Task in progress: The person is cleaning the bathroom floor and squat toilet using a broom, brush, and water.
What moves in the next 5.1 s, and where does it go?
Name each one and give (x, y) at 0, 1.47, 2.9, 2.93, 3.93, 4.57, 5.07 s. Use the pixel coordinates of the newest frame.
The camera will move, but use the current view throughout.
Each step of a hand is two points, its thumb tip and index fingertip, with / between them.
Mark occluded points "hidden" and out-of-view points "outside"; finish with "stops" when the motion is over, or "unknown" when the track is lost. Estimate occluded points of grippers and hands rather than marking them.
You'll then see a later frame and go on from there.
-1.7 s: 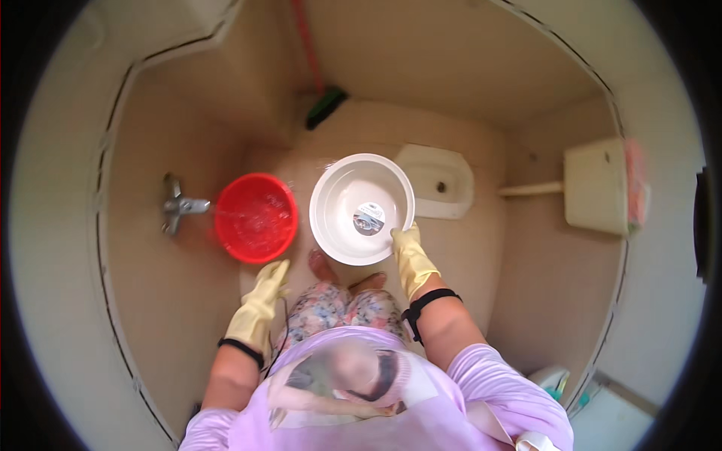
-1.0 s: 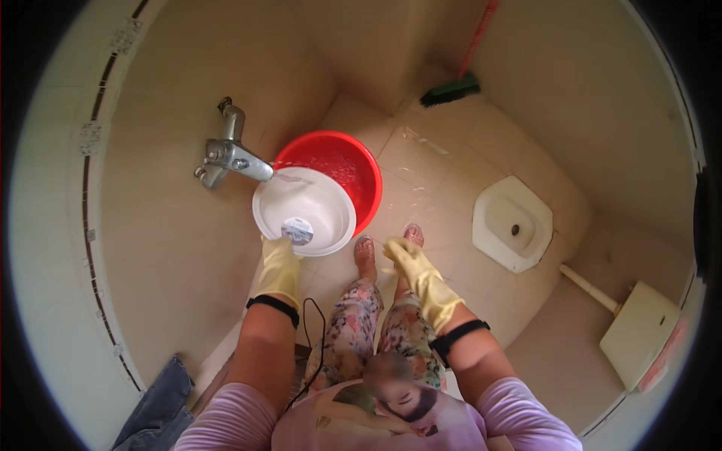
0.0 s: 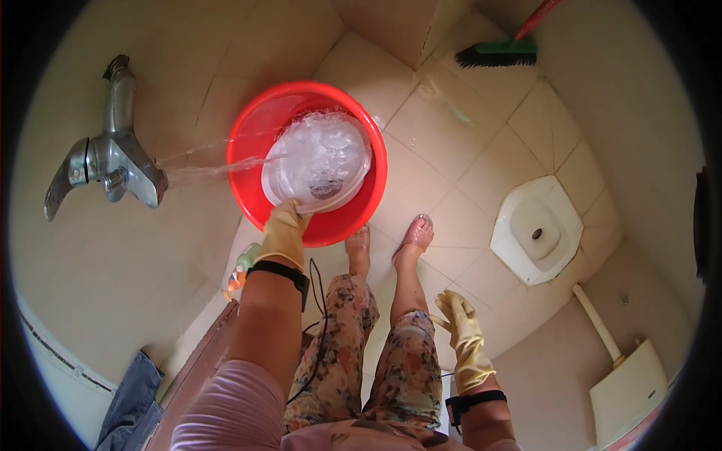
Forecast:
white plastic basin: (317, 165) (412, 229) (446, 365) (444, 366) (500, 388) (511, 386) (506, 387)
left hand: (295, 198)/(296, 197) (477, 297)/(469, 277) (353, 319)/(333, 273) (358, 322)/(335, 275) (526, 326)/(503, 319) (562, 278)/(542, 280) (586, 330)/(572, 324)
right hand: (455, 296)/(448, 293) (412, 302)/(413, 295) (449, 422)/(437, 414) (448, 422)/(435, 415) (519, 427)/(506, 422) (533, 421)/(523, 419) (537, 421)/(528, 418)

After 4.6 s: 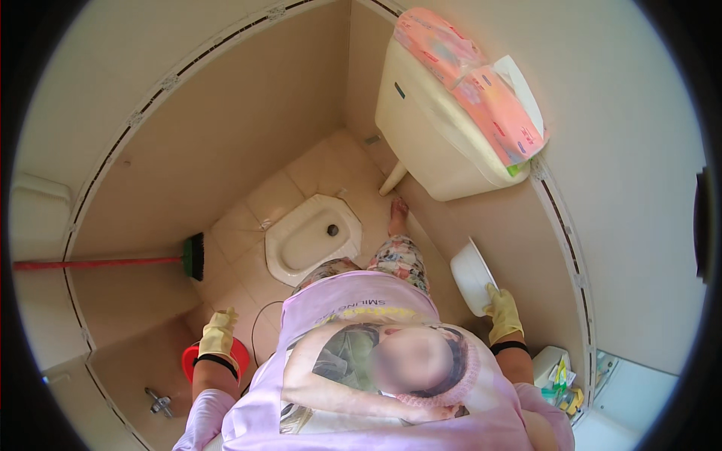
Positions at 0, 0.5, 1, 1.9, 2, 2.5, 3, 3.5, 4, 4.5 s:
white plastic basin: (474, 278) (473, 284) (455, 254) (236, 314) (233, 321) (218, 365) stops
green broom with red handle: (118, 262) (118, 262) (118, 262) (118, 262) (118, 262) (118, 262) (118, 262) (109, 253) (150, 315) (225, 356)
left hand: (231, 308)/(235, 317) (262, 289)/(265, 297) (291, 358)/(295, 360) (265, 414)/(272, 407) (267, 419)/(275, 411) (296, 433)/(306, 426) (264, 434)/(273, 429) (206, 424)/(214, 416) (69, 390)/(64, 369) (155, 437)/(166, 443)
right hand: (488, 285)/(489, 292) (494, 277)/(495, 282) (467, 252)/(475, 257) (220, 341)/(223, 327) (215, 347)/(217, 334) (207, 386)/(205, 378) (124, 293)/(128, 285) (97, 263)/(105, 261) (147, 315)/(146, 314) (234, 328)/(249, 334)

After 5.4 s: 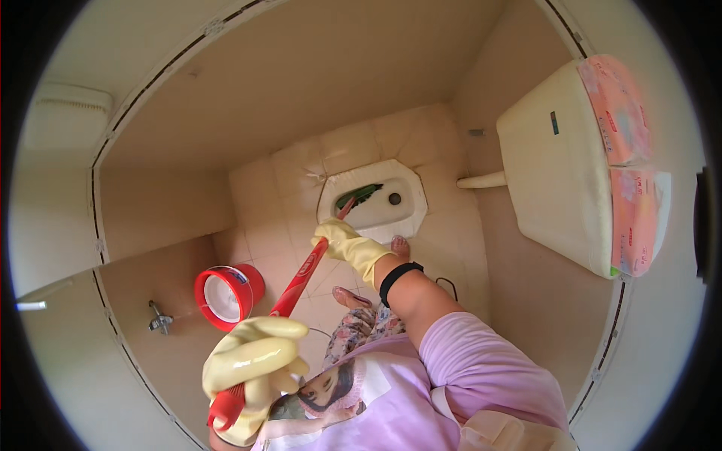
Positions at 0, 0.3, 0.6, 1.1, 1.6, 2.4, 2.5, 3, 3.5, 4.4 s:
green broom with red handle: (315, 257) (344, 251) (353, 240) (370, 234) (352, 244) (351, 263) (331, 264) (312, 246) (299, 242) (333, 258)
left hand: (273, 365)/(285, 355) (329, 351)/(340, 334) (337, 311)/(352, 291) (389, 327)/(399, 309) (387, 336)/(393, 327) (344, 385)/(363, 362) (359, 373)/(365, 357) (186, 289)/(199, 258) (154, 283)/(163, 245) (316, 331)/(309, 353)
right hand: (316, 242)/(324, 244) (338, 238)/(347, 242) (344, 236)/(353, 237) (359, 225)/(364, 225) (345, 237)/(349, 239) (349, 252)/(355, 255) (324, 254)/(334, 257) (321, 248)/(318, 248) (309, 247)/(306, 244) (326, 255)/(332, 257)

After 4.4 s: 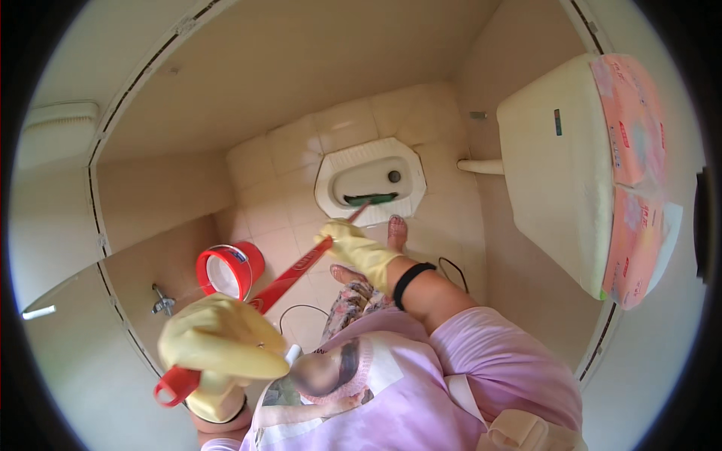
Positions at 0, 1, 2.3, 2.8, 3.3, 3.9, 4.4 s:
green broom with red handle: (315, 254) (269, 278) (311, 260) (322, 272) (324, 280) (269, 177) (280, 121)
left hand: (266, 353)/(264, 368) (196, 410)/(203, 405) (202, 384)/(221, 383) (217, 395)/(240, 397) (251, 433)/(256, 420) (164, 381)/(161, 356) (181, 354)/(184, 340)
right hand: (318, 241)/(324, 242) (283, 257)/(283, 257) (328, 243)/(331, 242) (333, 253)/(337, 254) (328, 258)/(338, 259) (252, 228)/(262, 228) (222, 186)/(228, 187)

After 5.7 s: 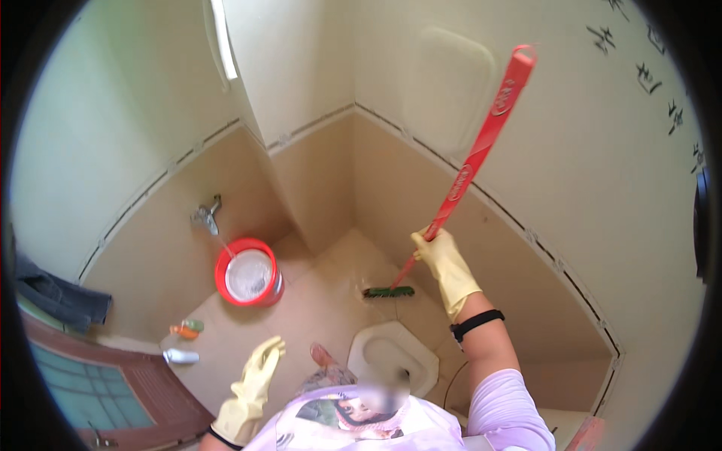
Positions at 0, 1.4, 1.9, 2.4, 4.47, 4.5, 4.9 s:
green broom with red handle: (439, 221) (394, 185) stops
left hand: (277, 356)/(278, 343) (194, 305)/(195, 299) (185, 344)/(188, 340) (209, 353)/(210, 351) (217, 353)/(221, 353) (217, 354)/(222, 353) (222, 360)/(225, 360)
right hand: (412, 236)/(419, 239) (347, 190)/(348, 199) (259, 284)/(268, 288) (224, 230)/(227, 228) (231, 245)/(230, 248) (230, 244)/(229, 248) (242, 260)/(239, 251)

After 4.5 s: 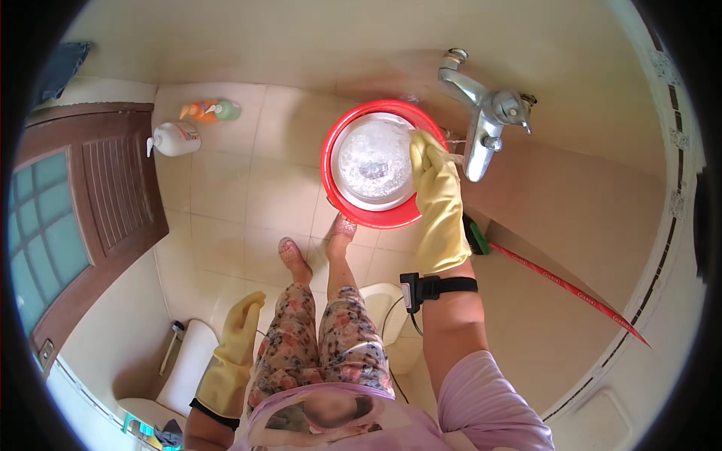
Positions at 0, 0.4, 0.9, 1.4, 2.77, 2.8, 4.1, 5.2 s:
left hand: (255, 308)/(258, 296) (253, 309)/(255, 298) (246, 310)/(247, 298) (248, 311)/(249, 300) (243, 310)/(244, 300) (243, 310)/(244, 300) (251, 320)/(253, 317) (321, 201)/(315, 189)
right hand: (437, 146)/(422, 136) (413, 164)/(421, 142) (484, 169)/(482, 157) (518, 108)/(519, 92) (430, 142)/(432, 136) (432, 143)/(432, 139) (350, 196)/(351, 181) (367, 200)/(367, 197)

